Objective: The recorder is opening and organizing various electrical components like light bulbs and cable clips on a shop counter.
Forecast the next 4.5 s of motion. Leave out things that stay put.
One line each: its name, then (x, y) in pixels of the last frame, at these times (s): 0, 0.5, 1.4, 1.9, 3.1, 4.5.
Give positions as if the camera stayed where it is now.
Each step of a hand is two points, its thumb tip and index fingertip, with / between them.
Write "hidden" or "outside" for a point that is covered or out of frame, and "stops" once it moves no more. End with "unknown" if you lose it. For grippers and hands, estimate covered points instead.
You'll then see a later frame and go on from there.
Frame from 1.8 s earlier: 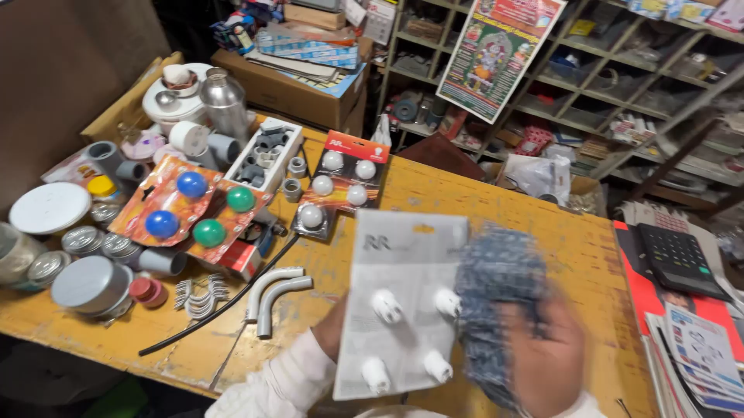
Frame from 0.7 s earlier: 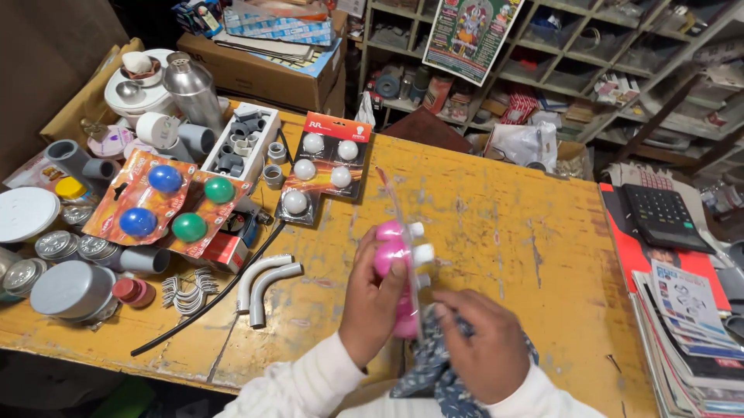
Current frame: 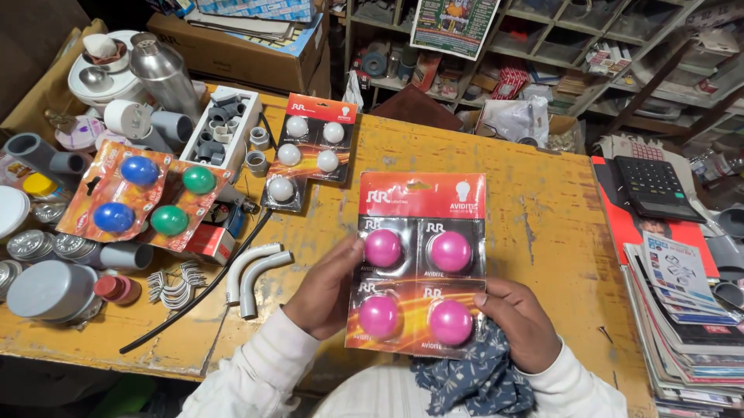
pack of four pink bulbs: (418, 265) (374, 224) (376, 220) (370, 231) (388, 257) (388, 257)
dark blue patterned cloth: (474, 374) (501, 312) (488, 300) (560, 296) (489, 335) (490, 336)
left hand: (358, 240)/(387, 233) (313, 219)/(345, 207) (318, 215)/(346, 209) (315, 223)/(344, 217) (327, 270)/(320, 253) (333, 275)/(324, 255)
right hand: (483, 296)/(455, 288) (485, 332)/(498, 312) (520, 290)/(513, 259) (627, 265)/(623, 241) (527, 330)/(531, 320) (526, 332)/(532, 321)

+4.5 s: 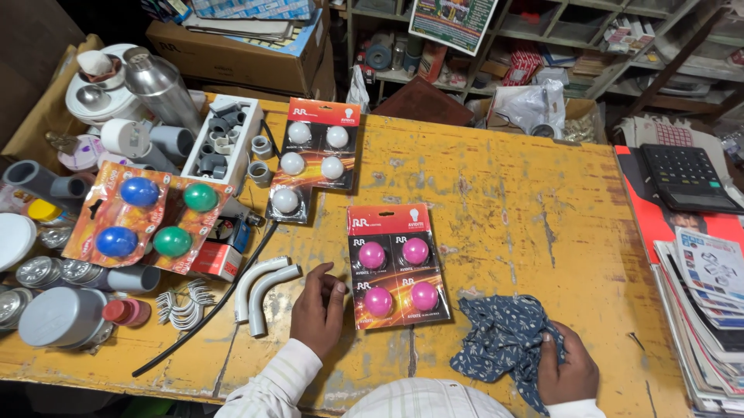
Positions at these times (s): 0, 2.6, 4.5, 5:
pack of four pink bulbs: (398, 266) (306, 142) stops
dark blue patterned cloth: (507, 341) (504, 318) stops
left hand: (340, 286)/(330, 266) (303, 192)/(286, 171) (418, 315)/(406, 313) (420, 320)/(406, 318)
right hand: (546, 337)/(552, 325) (520, 327)/(521, 317) unknown

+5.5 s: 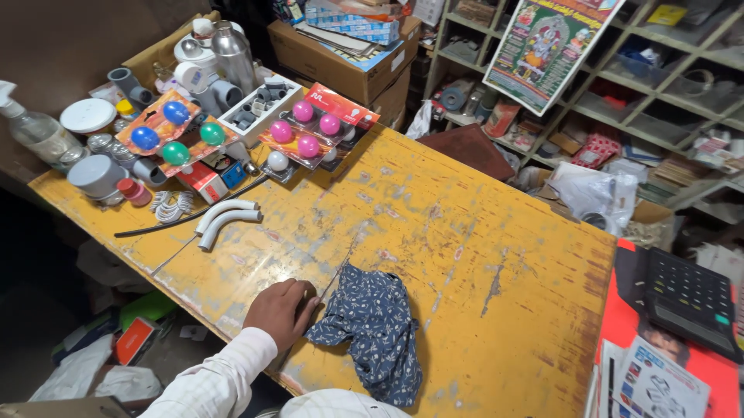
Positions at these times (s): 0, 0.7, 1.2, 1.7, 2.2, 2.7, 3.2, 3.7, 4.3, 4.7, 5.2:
dark blue patterned cloth: (370, 329) (355, 319) (416, 317) (299, 227) (307, 294) (317, 311) (248, 262) (298, 277) (269, 255) (276, 252) (266, 259)
pack of two blue bulbs: hidden (293, 257) (275, 232) (289, 253) (254, 202) (274, 216) (332, 223) (298, 235) (284, 294) (279, 292) (275, 298)
left hand: (314, 299)/(307, 292) (253, 253)/(283, 264) (233, 216)/(275, 218) (273, 230)/(298, 244) (205, 195)/(247, 190) (221, 201)/(268, 203) (301, 261)/(322, 248) (271, 238)/(286, 238) (289, 267)/(308, 269) (278, 265)/(297, 274) (272, 248)/(297, 275)
right hand: outside/(736, 323) (375, 302)/(387, 288) (465, 315)/(455, 305) (293, 297)/(292, 232) (341, 328)/(324, 296) (367, 310)/(363, 281) (261, 306)/(272, 260) (314, 309)/(303, 279) (296, 268)/(274, 221) (310, 245)/(297, 207) (296, 260)/(291, 208)

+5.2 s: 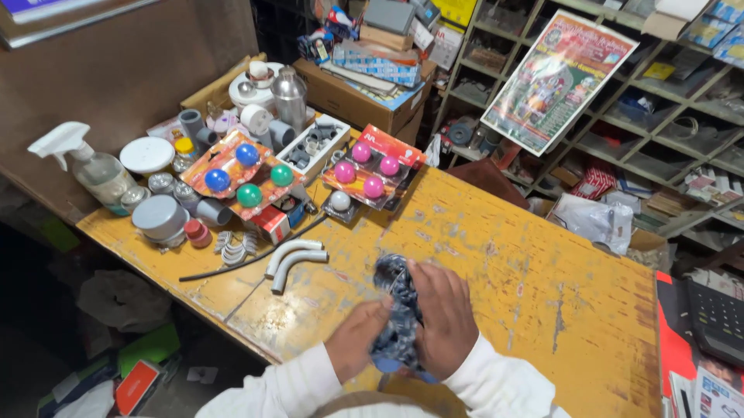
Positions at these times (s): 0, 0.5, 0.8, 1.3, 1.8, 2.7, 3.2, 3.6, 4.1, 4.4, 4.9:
dark blue patterned cloth: (398, 313) (431, 326) (472, 334) (481, 366) (485, 360) (484, 328) (468, 349) (468, 347) (477, 349) (469, 345) (477, 360)
pack of two blue bulbs: (395, 351) (396, 316) (403, 305) (388, 281) (390, 281) (394, 294) (404, 298) stops
left hand: (389, 299)/(411, 325) (375, 283)/(397, 308) (347, 265)/(385, 278) (335, 266)/(368, 253) (327, 268)/(369, 252) (383, 318)/(366, 283) (392, 343)/(388, 309) (389, 345)/(395, 310) (390, 346)/(397, 309) (390, 346)/(399, 310) (393, 348)/(392, 303)
right hand: (420, 312)/(421, 261) (434, 328)/(450, 263) (476, 323)/(471, 299) (507, 367)/(500, 343) (526, 353)/(521, 340) (467, 339)/(471, 329) (427, 341)/(428, 333) (408, 346)/(404, 331) (414, 351)/(409, 329) (415, 351)/(409, 329) (442, 359)/(437, 346)

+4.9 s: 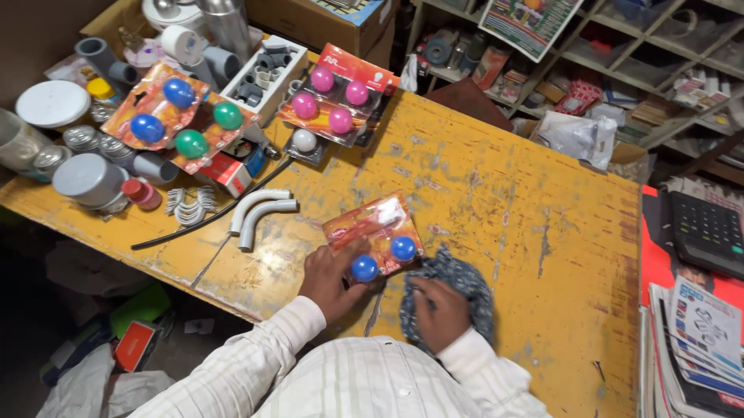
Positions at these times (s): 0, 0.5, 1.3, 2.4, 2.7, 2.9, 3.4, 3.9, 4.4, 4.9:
dark blue patterned cloth: (453, 290) (451, 299) (477, 270) (461, 287) (458, 288) (457, 287) (456, 287) (447, 284) (368, 279) (388, 251)
pack of two blue bulbs: (374, 238) (366, 224) (356, 230) (368, 247) (366, 247) (369, 248) (374, 247) (373, 244) (385, 241) (375, 248)
left hand: (367, 287)/(362, 242) (357, 262)/(345, 224) (315, 225)/(335, 211) (338, 267)/(340, 238) (343, 278)/(345, 237) (344, 276)/(340, 232) (344, 271)/(336, 228) (340, 260)/(338, 224) (342, 264)/(346, 230) (342, 265)/(348, 233)
right hand: (418, 293)/(412, 281) (439, 319)/(460, 291) (499, 271)/(480, 248) (472, 302)/(484, 277) (470, 307)/(469, 281) (468, 306)/(468, 281) (465, 307)/(466, 282) (451, 300)/(459, 281) (375, 300)/(362, 279) (386, 289)/(382, 273)

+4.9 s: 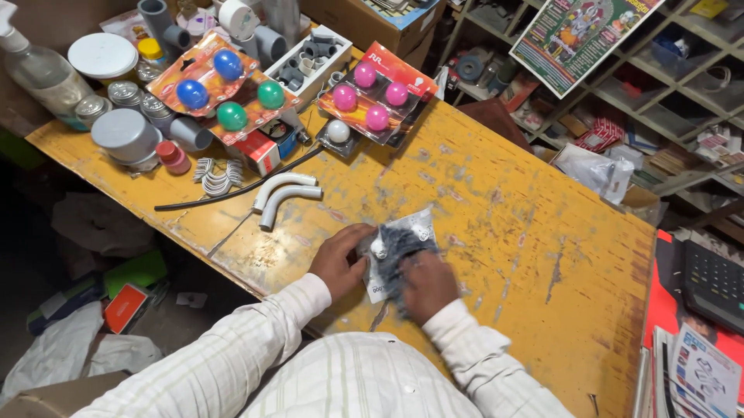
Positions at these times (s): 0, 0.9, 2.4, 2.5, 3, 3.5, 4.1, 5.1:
dark blue patterned cloth: (405, 255) (443, 257) (501, 262) (496, 262) (482, 263) (496, 301) stops
pack of two blue bulbs: (398, 250) (397, 257) (406, 251) (404, 250) (393, 246) (390, 259) (393, 270) (385, 280)
left hand: (363, 261)/(374, 231) (363, 261)/(374, 231) (370, 260)/(369, 218) (368, 258)/(365, 217) (345, 241)/(341, 229) (353, 239)/(350, 237) (356, 247)/(350, 243) (353, 256)/(349, 249)
right hand: (402, 291)/(399, 276) (423, 276)/(424, 260) (467, 276)/(477, 261) (466, 277)/(476, 262) (459, 269)/(475, 254) (429, 235)/(429, 227) (431, 247)/(435, 247) (423, 268)/(431, 268)

